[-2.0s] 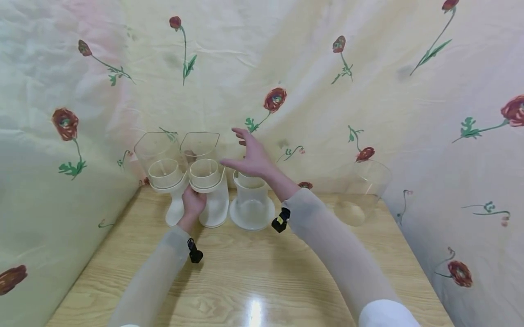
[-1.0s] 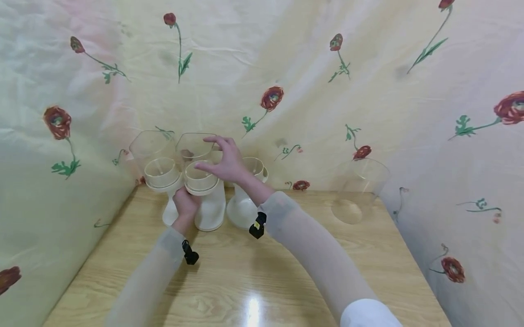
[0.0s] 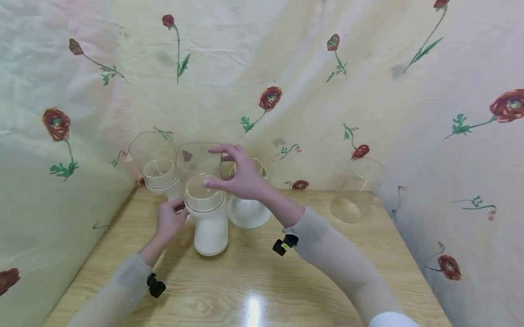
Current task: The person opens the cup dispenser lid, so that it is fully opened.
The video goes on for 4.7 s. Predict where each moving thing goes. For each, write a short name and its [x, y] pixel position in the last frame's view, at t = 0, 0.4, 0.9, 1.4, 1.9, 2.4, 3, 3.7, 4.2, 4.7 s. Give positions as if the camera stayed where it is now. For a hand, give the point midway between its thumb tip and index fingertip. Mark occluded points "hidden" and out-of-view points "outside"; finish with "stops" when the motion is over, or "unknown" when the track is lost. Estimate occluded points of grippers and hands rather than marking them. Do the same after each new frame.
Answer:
white cup dispenser base: [208, 217] [222, 227] [244, 237] [263, 244] [268, 251] stops
clear plastic dispenser lid: [200, 165] [214, 177] [245, 185] [266, 193] [276, 202] [276, 206] [275, 205] stops
left hand: [198, 203] [211, 211] [236, 218] [254, 224] [261, 229] stops
right hand: [214, 167] [230, 182] [261, 192] [284, 201] [295, 210] [294, 213] [292, 211] [290, 207] stops

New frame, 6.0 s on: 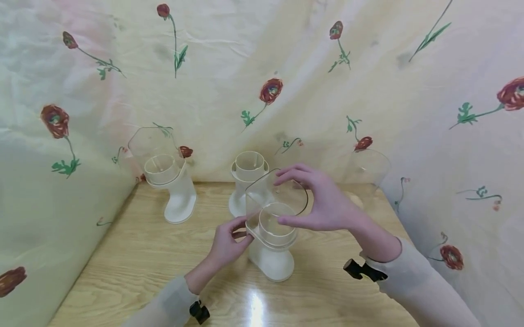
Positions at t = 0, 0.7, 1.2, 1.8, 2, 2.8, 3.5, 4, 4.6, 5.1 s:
right hand: [284, 203] [277, 199] [276, 197] [272, 196] [271, 196] [262, 194] stops

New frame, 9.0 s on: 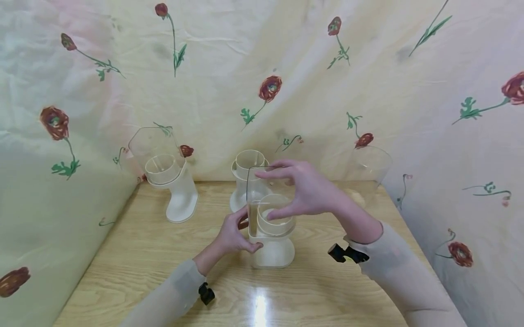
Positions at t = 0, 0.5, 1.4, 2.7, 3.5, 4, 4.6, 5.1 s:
right hand: [270, 196] [273, 194] [272, 196] [280, 191] [280, 195] [286, 194] [283, 192] [283, 198]

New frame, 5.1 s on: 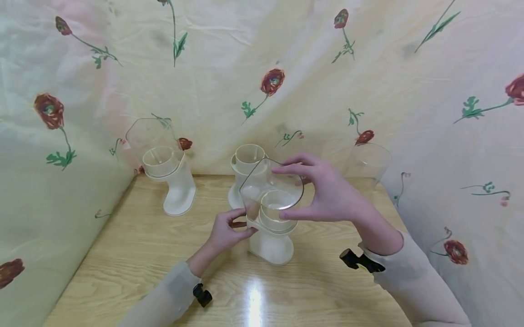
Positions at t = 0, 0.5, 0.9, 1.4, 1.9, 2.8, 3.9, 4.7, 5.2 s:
white cup dispenser base: [272, 233] [272, 235] [271, 234] [268, 235] [256, 236] [238, 232] [212, 210] [206, 194] [207, 186]
clear plastic dispenser lid: [272, 189] [271, 190] [281, 178] [292, 169] [304, 167] [312, 169] [323, 173] [322, 181] [321, 182]
left hand: [263, 220] [262, 219] [261, 215] [260, 212] [257, 209] [241, 207] [212, 186] [206, 172] [207, 165]
right hand: [285, 195] [283, 194] [294, 178] [306, 166] [318, 162] [327, 162] [332, 162] [331, 167] [329, 169]

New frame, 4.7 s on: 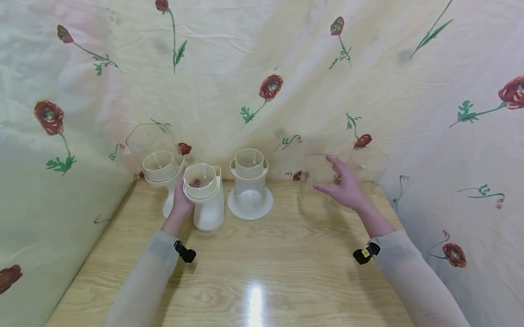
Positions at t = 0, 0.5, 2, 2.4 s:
white cup dispenser base: [206, 198] [207, 189] [210, 183] [209, 188]
right hand: [329, 170] [328, 173] [328, 180] [324, 181]

